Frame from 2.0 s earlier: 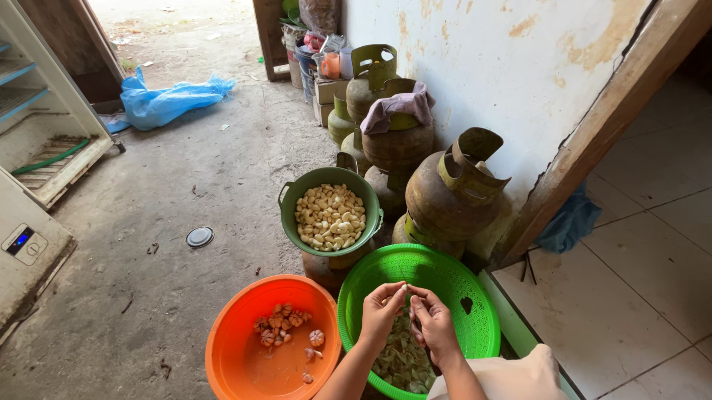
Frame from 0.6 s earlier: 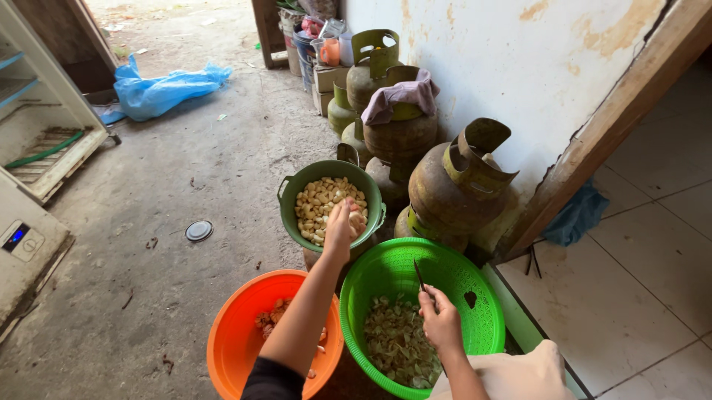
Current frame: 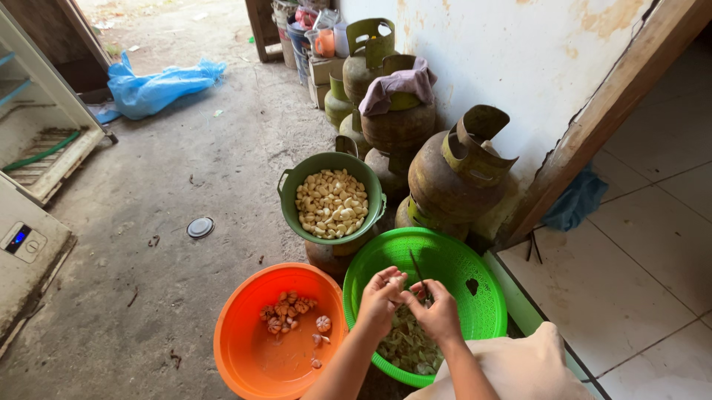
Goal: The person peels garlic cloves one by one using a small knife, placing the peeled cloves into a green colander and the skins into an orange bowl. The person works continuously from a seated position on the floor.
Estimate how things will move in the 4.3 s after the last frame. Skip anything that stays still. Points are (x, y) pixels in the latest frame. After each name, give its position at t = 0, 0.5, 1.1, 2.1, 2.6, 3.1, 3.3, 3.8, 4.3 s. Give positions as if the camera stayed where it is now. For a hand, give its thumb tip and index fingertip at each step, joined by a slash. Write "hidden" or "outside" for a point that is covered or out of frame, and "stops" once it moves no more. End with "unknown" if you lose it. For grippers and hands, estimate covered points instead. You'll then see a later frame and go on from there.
small dark knife: (422, 279) (419, 283) (424, 279) (447, 271) (420, 273) (433, 275) (439, 271) (430, 275) (410, 281)
partial garlic bulb: (395, 283) (403, 287) (411, 290) (414, 281) (403, 282) (397, 277) (392, 283) (403, 305) hidden
garlic clove: hidden hidden hidden hidden hidden (425, 278) (425, 278) (414, 279) (403, 278)
left hand: (397, 282)/(396, 268) (410, 284)/(407, 276) (415, 279)/(410, 279) (401, 280)/(405, 271) (392, 276)/(397, 268) (387, 276)/(391, 266) (383, 272)/(392, 267) (408, 277)/(409, 282) (399, 274)/(401, 280)
right hand: (404, 294)/(414, 292) (411, 298)/(414, 296) (416, 286)/(421, 291) (439, 274)/(427, 282) (416, 282)/(421, 280) (423, 280)/(418, 281) (421, 279)/(420, 278) (411, 284)/(413, 276) (414, 293)/(411, 271)

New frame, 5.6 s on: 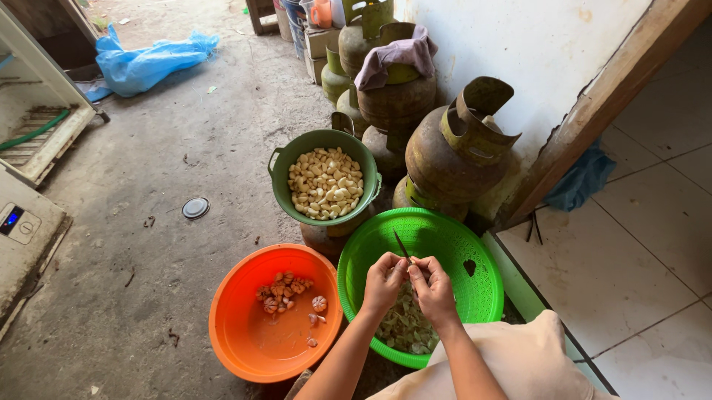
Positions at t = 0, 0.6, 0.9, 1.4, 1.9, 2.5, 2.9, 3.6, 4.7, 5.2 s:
small dark knife: (408, 260) (410, 265) (411, 264) (428, 286) (402, 263) (404, 264) (406, 261) (416, 276) (413, 270) (407, 267)
partial garlic bulb: hidden hidden hidden (377, 278) (380, 269) (383, 271) hidden hidden (339, 191) (393, 273)
garlic clove: (404, 263) (403, 269) (407, 271) (393, 266) (396, 255) (397, 256) (397, 256) (390, 256) hidden hidden
left hand: (406, 262)/(407, 268) (397, 258)/(403, 261) (405, 263)/(405, 266) (394, 270)/(396, 260) (397, 262)/(397, 249) (398, 258)/(399, 251) (390, 257)/(394, 249) (384, 256)/(387, 251) (326, 172)/(335, 172) (382, 257)/(396, 256)
right hand: (412, 267)/(409, 265) (419, 265)/(415, 274) (419, 266)/(416, 275) (429, 263)/(421, 259) (406, 272)/(399, 259) (406, 269)/(399, 256) (412, 266)/(401, 254) (416, 265)/(407, 252) (403, 275)/(419, 263) (394, 279)/(401, 274)

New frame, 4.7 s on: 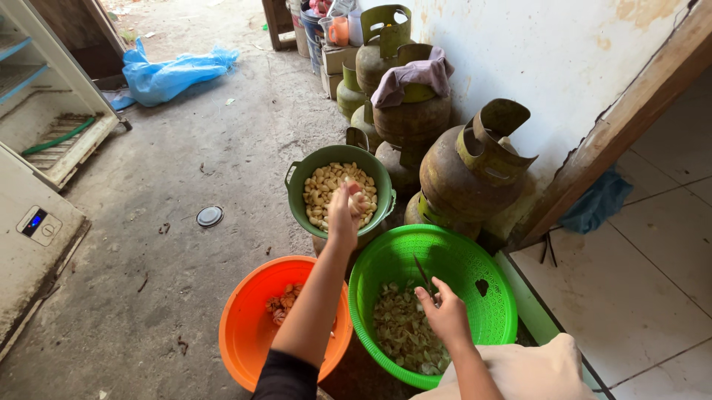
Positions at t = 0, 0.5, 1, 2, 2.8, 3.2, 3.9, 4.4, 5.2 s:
small dark knife: (428, 286) (423, 283) (435, 279) (427, 278) (411, 284) (420, 280) (426, 276) (433, 296) (417, 282)
partial garlic bulb: (357, 203) (409, 288) (406, 283) hidden hidden hidden hidden hidden hidden
garlic clove: hidden hidden (420, 282) (410, 281) (406, 282) (414, 280) (420, 280) (415, 278) (411, 274)
left hand: (345, 184)/(354, 184) (398, 271)/(412, 271) (399, 273)/(398, 262) (408, 280)/(410, 274) (406, 280)/(404, 284) (417, 278)/(417, 278) (412, 278)/(421, 273) (415, 278)/(416, 276) (412, 278)/(413, 269)
right hand: (418, 290)/(434, 278) (409, 294)/(417, 289) (424, 282)/(420, 287) (424, 285)/(424, 266) (414, 292)/(412, 278) (423, 287)/(418, 279) (435, 284)/(430, 292) (434, 280)/(430, 287) (419, 289)/(415, 274)

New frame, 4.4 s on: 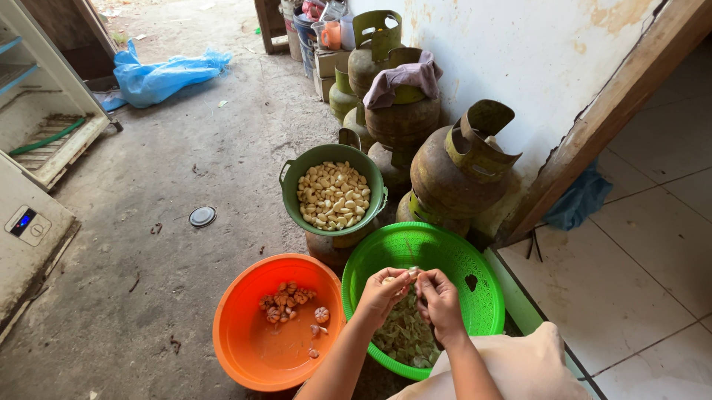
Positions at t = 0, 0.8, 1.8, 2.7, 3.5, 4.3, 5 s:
small dark knife: (422, 291) (406, 278) (409, 279) (412, 288) (412, 276) (420, 275) (418, 280)
partial garlic bulb: hidden hidden (387, 280) (381, 280) hidden hidden (400, 290)
left hand: (405, 275)/(406, 273) (401, 275)/(402, 266) (404, 273)/(402, 267) (398, 273)/(398, 268) (398, 274)/(403, 267) (341, 183)/(345, 178) (389, 286)/(395, 285)
right hand: (422, 276)/(419, 283) (408, 285)/(404, 270) (413, 284)/(405, 269) (413, 284)/(405, 269) (418, 282)/(407, 270) (416, 280)/(420, 269) (416, 292)/(418, 293)

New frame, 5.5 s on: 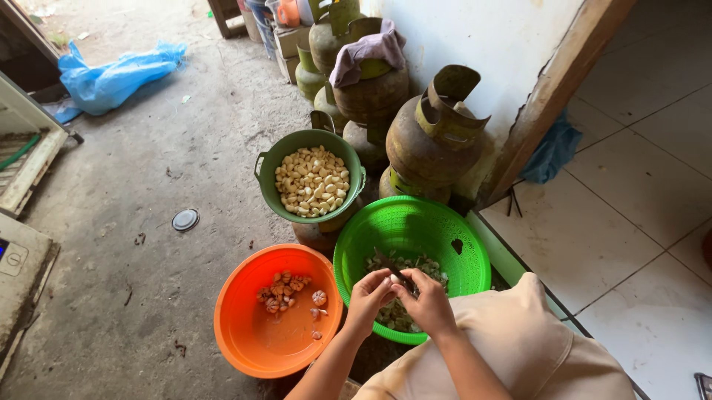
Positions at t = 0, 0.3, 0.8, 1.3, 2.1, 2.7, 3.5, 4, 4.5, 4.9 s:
small dark knife: (403, 280) (406, 282) (417, 265) (434, 277) (432, 271) (430, 266) (429, 264) (429, 263) (412, 273) (410, 273)
partial garlic bulb: (393, 279) (397, 284) (399, 287) (403, 293) (418, 286) (414, 282) hidden hidden hidden hidden
garlic clove: hidden hidden hidden hidden hidden (425, 275) (427, 276) (420, 277) (404, 275) (405, 278)
left hand: (387, 277)/(394, 270) (390, 285)/(394, 278) (394, 283)/(398, 269) (401, 289)/(408, 277) (415, 283)/(419, 281) (407, 277)/(411, 273) (390, 268)/(396, 261) (416, 277)/(419, 274) (400, 272)/(397, 275) (403, 275)/(401, 279)
right hand: (395, 284)/(400, 273) (394, 289)/(399, 282) (414, 273)/(412, 273) (448, 268)/(439, 269) (424, 282)/(421, 282) (427, 279)/(428, 274) (430, 272)/(426, 266) (427, 270)/(425, 258) (414, 281)/(411, 263) (415, 280)/(412, 270)

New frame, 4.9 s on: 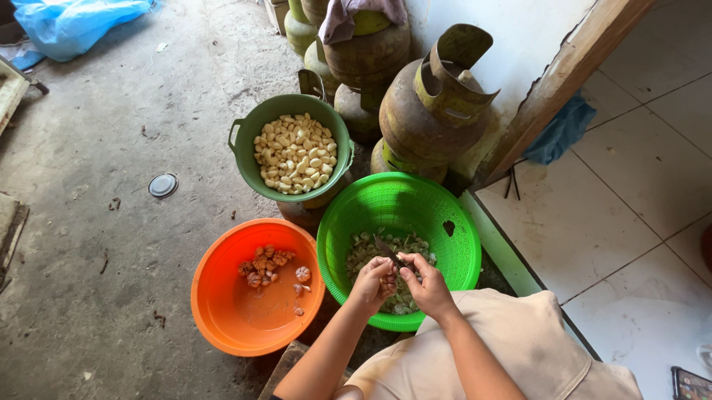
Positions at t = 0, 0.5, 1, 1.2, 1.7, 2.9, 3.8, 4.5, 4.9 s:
small dark knife: (397, 261) (407, 260) (407, 265) (408, 268) (427, 270) (401, 258) (410, 268) (411, 269) (409, 262)
garlic clove: (392, 263) (405, 260) (400, 263) (402, 262) (394, 259) (394, 249) stops
left hand: (390, 260)/(388, 265) (402, 263)/(401, 263) (395, 255)/(406, 256) (400, 256)/(409, 258) (394, 261)/(400, 253) (394, 256)/(394, 245) (399, 253)/(397, 246) stops
right hand: (402, 270)/(400, 258) (411, 262)/(408, 264) (413, 263)/(412, 271) (413, 264)/(412, 271) (424, 254)/(422, 240) (407, 268)/(398, 253) (410, 263)/(400, 252) stops

